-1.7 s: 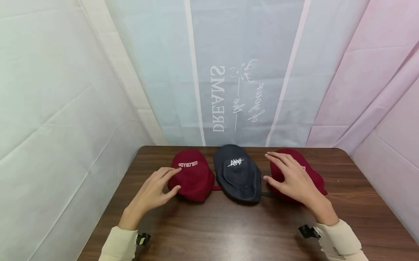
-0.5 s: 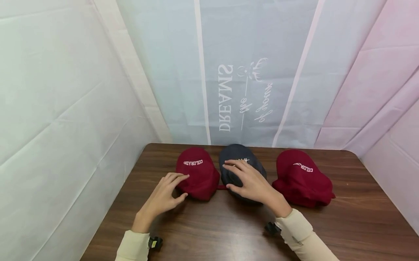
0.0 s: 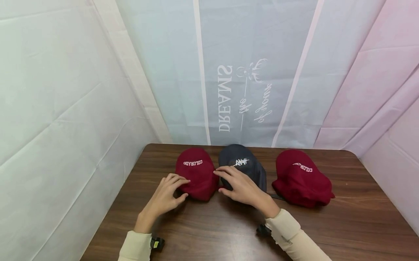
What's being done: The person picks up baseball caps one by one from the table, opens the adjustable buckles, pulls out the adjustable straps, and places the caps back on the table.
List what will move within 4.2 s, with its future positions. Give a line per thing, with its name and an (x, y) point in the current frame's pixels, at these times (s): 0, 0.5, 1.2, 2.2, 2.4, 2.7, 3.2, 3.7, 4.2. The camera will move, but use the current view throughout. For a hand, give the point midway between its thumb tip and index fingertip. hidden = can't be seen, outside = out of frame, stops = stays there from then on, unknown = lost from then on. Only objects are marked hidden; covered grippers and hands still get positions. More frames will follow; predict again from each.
left hand: (191, 190) (191, 194) (192, 192) (192, 186) (191, 183) (190, 178) (190, 174) (192, 172) (195, 168)
right hand: (220, 183) (214, 189) (214, 189) (213, 183) (213, 180) (213, 176) (215, 174) (217, 171) (220, 168)

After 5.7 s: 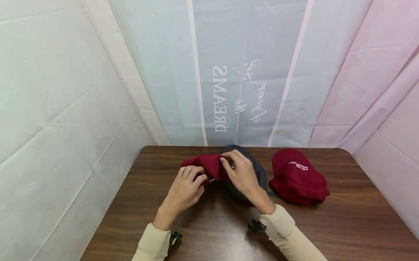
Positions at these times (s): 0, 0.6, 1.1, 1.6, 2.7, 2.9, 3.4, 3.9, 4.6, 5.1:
maroon COLORADO baseball cap: (206, 167) (207, 163) (206, 161) (211, 170) (228, 183) (231, 184) (236, 184) (238, 186) (240, 191) (241, 193)
left hand: (206, 181) (206, 174) (203, 167) (205, 164) (219, 162) (223, 163) (229, 164) (232, 164) (246, 168) (244, 165)
right hand: (224, 159) (225, 167) (220, 171) (228, 166) (243, 165) (246, 165) (252, 165) stops

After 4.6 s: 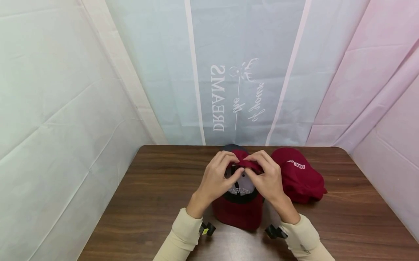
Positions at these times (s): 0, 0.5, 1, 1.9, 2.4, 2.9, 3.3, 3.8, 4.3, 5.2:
maroon COLORADO baseball cap: (238, 190) (239, 192) (240, 194) (240, 197) (240, 197) (241, 194) (240, 195) (240, 196) (239, 197) (239, 199)
left hand: (244, 167) (242, 165) (238, 163) (236, 162) (236, 164) (236, 167) (237, 166) (237, 168) stops
right hand: (248, 163) (249, 164) (246, 165) (242, 168) (243, 167) (245, 165) (245, 166) (243, 168) stops

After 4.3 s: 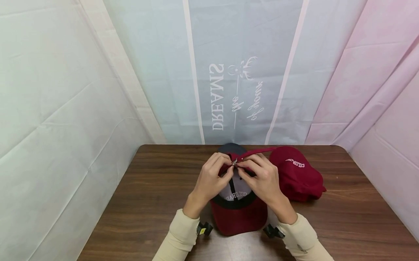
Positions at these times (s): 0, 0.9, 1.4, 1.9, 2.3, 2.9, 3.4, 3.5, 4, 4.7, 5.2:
maroon COLORADO baseball cap: (238, 196) (238, 198) (238, 199) (237, 200) (236, 201) (237, 202) stops
left hand: (235, 167) (233, 168) (234, 169) (232, 169) (230, 169) (226, 169) (224, 168) (224, 168) (222, 167) (218, 167) (218, 167)
right hand: (241, 167) (241, 169) (242, 169) (243, 168) (243, 168) (246, 166) (246, 166) (247, 166) (249, 165) stops

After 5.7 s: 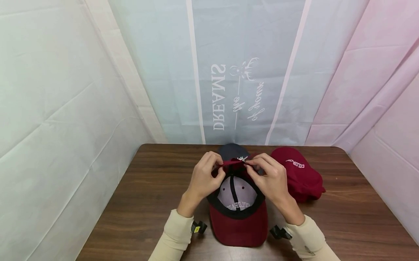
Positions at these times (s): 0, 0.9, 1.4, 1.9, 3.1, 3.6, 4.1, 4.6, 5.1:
left hand: (225, 167) (239, 168) (236, 169) (229, 166) (225, 166) (229, 172) (233, 175) (236, 170) (239, 169)

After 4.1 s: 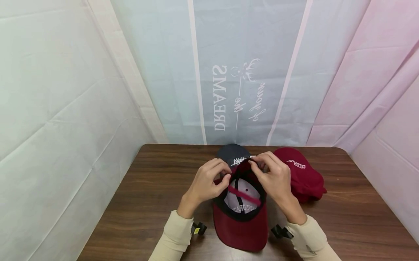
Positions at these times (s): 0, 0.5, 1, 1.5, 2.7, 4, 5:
maroon COLORADO baseball cap: (240, 207) (241, 206) (240, 206) (237, 206) (223, 193) (211, 184) (205, 167)
left hand: (233, 176) (237, 171) (240, 169) (232, 164) (212, 153) (196, 150) (187, 149)
right hand: (256, 162) (254, 164) (251, 166) (248, 170) (243, 174) (238, 183) (231, 170)

